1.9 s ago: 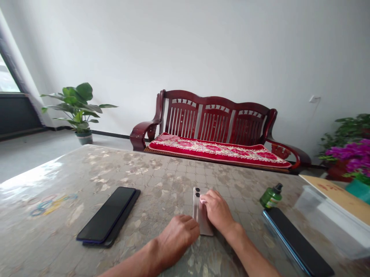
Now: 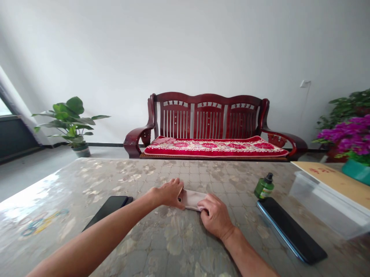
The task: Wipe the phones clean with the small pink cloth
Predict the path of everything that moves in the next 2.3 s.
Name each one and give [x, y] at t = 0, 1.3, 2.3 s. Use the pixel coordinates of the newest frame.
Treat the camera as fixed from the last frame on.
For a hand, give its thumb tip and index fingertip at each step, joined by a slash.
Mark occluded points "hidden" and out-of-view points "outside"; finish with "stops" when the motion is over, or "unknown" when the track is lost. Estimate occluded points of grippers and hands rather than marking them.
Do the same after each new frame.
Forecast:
rose gold smartphone: [192, 200] [192, 213] [191, 213]
small pink cloth: [201, 208] [194, 191] [190, 207]
left hand: [182, 210]/[182, 193] [188, 237]/[190, 232] [184, 235]/[193, 224]
right hand: [206, 210]/[199, 211] [198, 191]/[192, 196] [194, 206]/[189, 213]

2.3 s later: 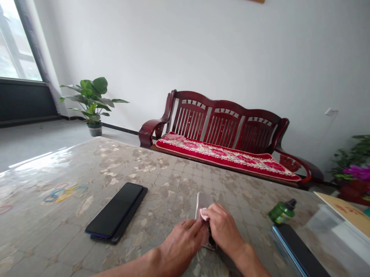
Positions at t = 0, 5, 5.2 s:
small pink cloth: [204, 213] [198, 207] [198, 200]
left hand: [196, 241]/[206, 232] [199, 243]/[204, 241] unknown
right hand: [209, 214]/[203, 220] [202, 207]/[197, 213] [201, 200]/[196, 204]

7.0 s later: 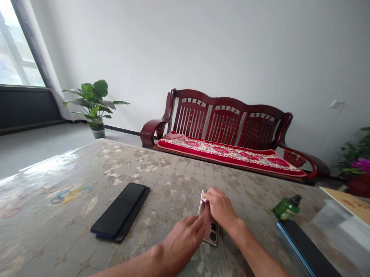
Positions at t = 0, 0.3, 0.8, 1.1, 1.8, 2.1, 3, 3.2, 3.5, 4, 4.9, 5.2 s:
small pink cloth: [204, 196] [202, 206] [203, 210] [208, 199] [204, 195] [200, 203] [204, 190] [212, 193] [219, 196] [218, 204] [210, 201] [208, 197]
left hand: [198, 241]/[210, 236] [198, 241]/[209, 232] [199, 240]/[210, 232] [198, 241]/[208, 235] [199, 240]/[209, 234] [198, 238]/[209, 234] [201, 239]/[203, 240] [202, 242]/[205, 239] [200, 243]/[206, 237] [200, 242]/[205, 239] [199, 243]/[203, 241] [197, 242]/[205, 237]
right hand: [207, 198]/[203, 203] [207, 205]/[203, 213] [207, 208]/[203, 216] [213, 200]/[208, 208] [207, 196]/[204, 202] [204, 204]/[201, 211] [208, 191]/[203, 195] [216, 194]/[212, 198] [221, 196]/[219, 202] [225, 207]/[217, 208] [215, 201]/[209, 206] [213, 199]/[208, 204]

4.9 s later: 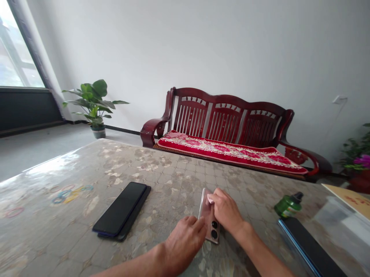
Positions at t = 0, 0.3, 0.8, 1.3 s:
small pink cloth: [210, 199] [209, 196] [208, 191] [202, 196]
right hand: [215, 199]/[210, 205] [214, 197]/[208, 202] [211, 192]/[207, 196] [206, 197]/[201, 201]

